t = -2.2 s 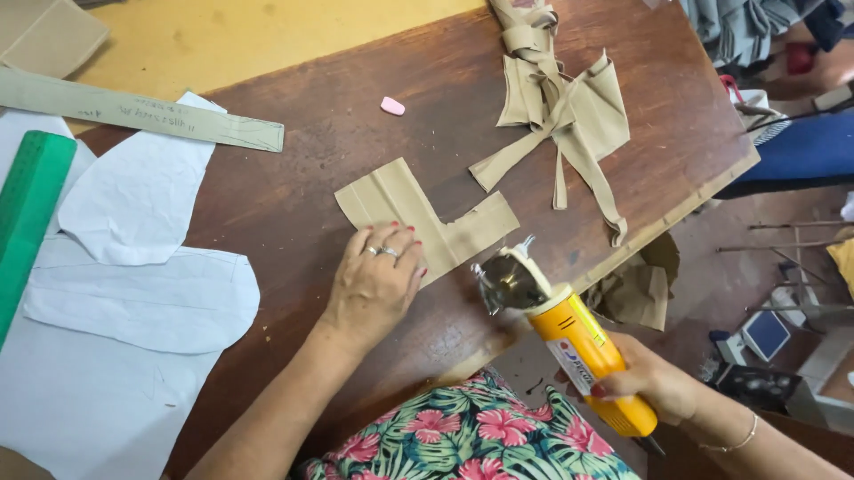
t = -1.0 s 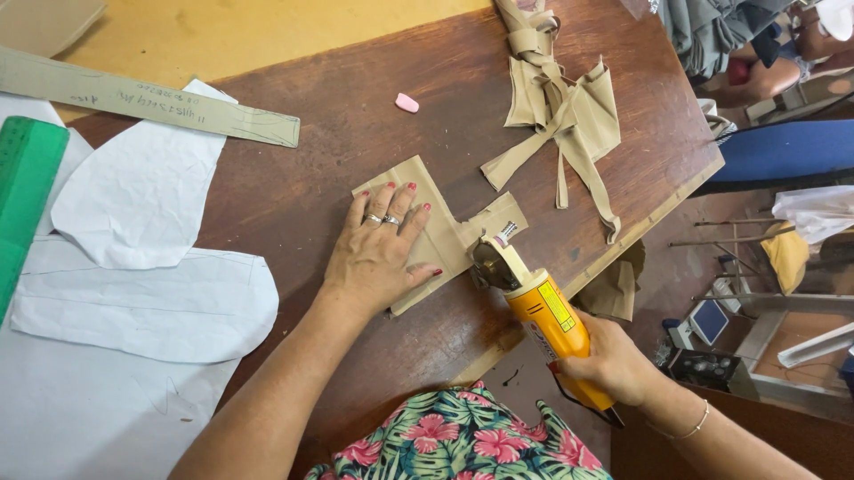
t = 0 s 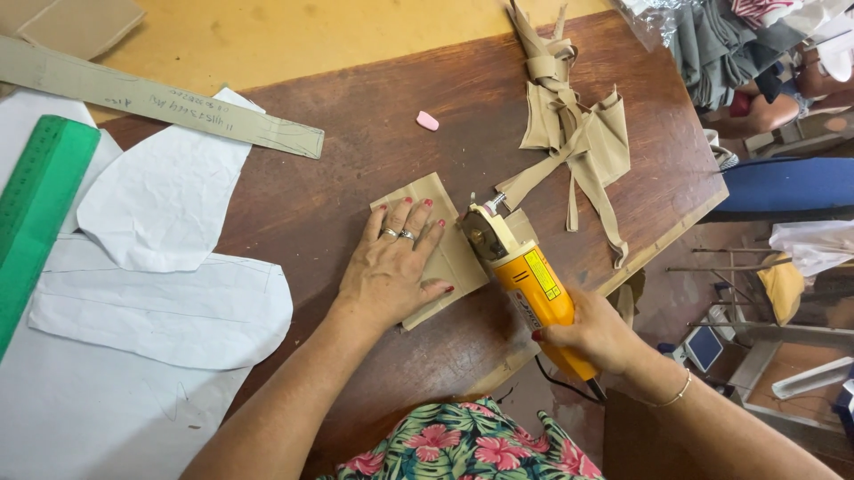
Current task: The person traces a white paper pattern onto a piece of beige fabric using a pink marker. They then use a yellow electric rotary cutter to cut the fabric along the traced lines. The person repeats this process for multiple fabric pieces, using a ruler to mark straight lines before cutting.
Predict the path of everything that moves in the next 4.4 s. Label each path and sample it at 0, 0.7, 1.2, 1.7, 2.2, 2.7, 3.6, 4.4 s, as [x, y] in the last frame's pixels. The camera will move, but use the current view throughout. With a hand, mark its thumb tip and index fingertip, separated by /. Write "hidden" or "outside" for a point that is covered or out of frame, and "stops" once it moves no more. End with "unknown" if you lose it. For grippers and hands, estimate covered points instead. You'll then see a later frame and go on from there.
yellow electric rotary cutter: [528, 280] [507, 239] [517, 225] [558, 373] [535, 354] [528, 347] [509, 308] [499, 286]
left hand: [446, 289]/[439, 226] [445, 288]/[438, 227] [441, 293]/[433, 230] [431, 300]/[413, 228] [433, 300]/[412, 228] [433, 300]/[411, 227] [433, 298]/[410, 225] [422, 287]/[414, 215]
right hand: [532, 334]/[540, 315] [510, 294]/[518, 276] [525, 282]/[513, 262] [583, 438]/[564, 404] [547, 417]/[549, 388] [540, 410]/[544, 383] [520, 367]/[527, 345] [505, 351]/[513, 324]

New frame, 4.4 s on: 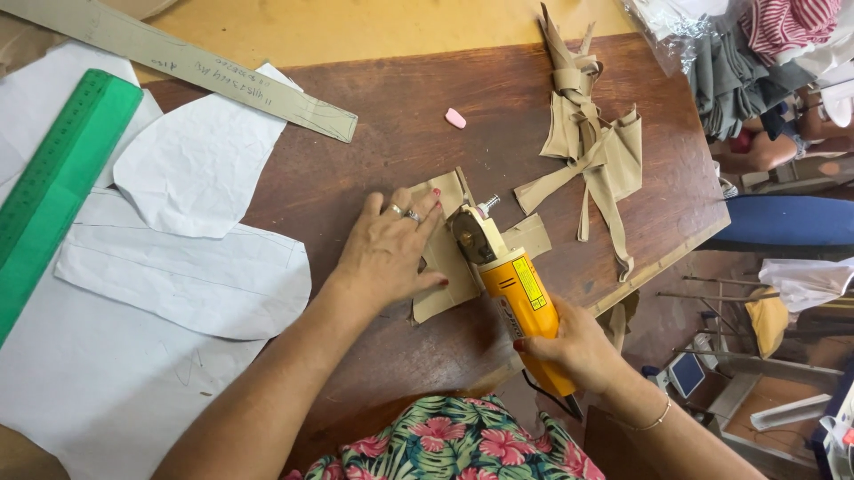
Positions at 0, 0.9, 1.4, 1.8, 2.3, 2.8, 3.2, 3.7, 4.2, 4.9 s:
yellow electric rotary cutter: [512, 287] [503, 267] [501, 258] [499, 255] [521, 301] [546, 378] [539, 375] [526, 368] [516, 352] [502, 322]
left hand: [438, 281]/[437, 209] [420, 243]/[438, 180] [418, 245]/[431, 181] [426, 245]/[425, 192] [428, 247]/[426, 188] [435, 314]/[434, 295] [424, 297]/[430, 314] [426, 295]/[427, 315] [418, 297]/[425, 320] [418, 299]/[425, 319]
right hand: [514, 350]/[522, 325] [508, 328]/[515, 305] [504, 320]/[513, 295] [501, 315]/[511, 292] [531, 364]/[535, 344] [559, 436]/[548, 398] [551, 438]/[543, 401] [535, 432]/[534, 397] [524, 414]/[528, 384] [511, 384]/[515, 358]

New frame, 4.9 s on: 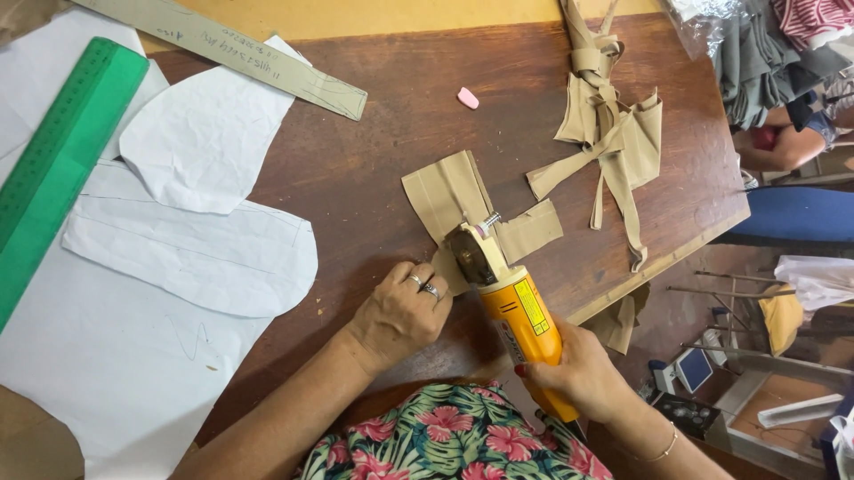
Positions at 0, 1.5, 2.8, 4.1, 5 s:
yellow electric rotary cutter: [511, 307] [497, 263] [558, 188] [566, 369] [556, 370]
beige fabric piece: [452, 217] [442, 221] [457, 216] [426, 262] [423, 271]
triangular beige fabric scrap with tail: hidden hidden [449, 282] [340, 178] [340, 178]
left hand: [427, 280]/[433, 301] [444, 281]/[411, 200] [440, 286]/[453, 260] [450, 335]/[468, 323] [449, 321]/[452, 333]
right hand: [519, 369]/[523, 343] [503, 328]/[513, 304] [581, 242]/[536, 216] [587, 434]/[565, 398] [577, 434]/[558, 386]

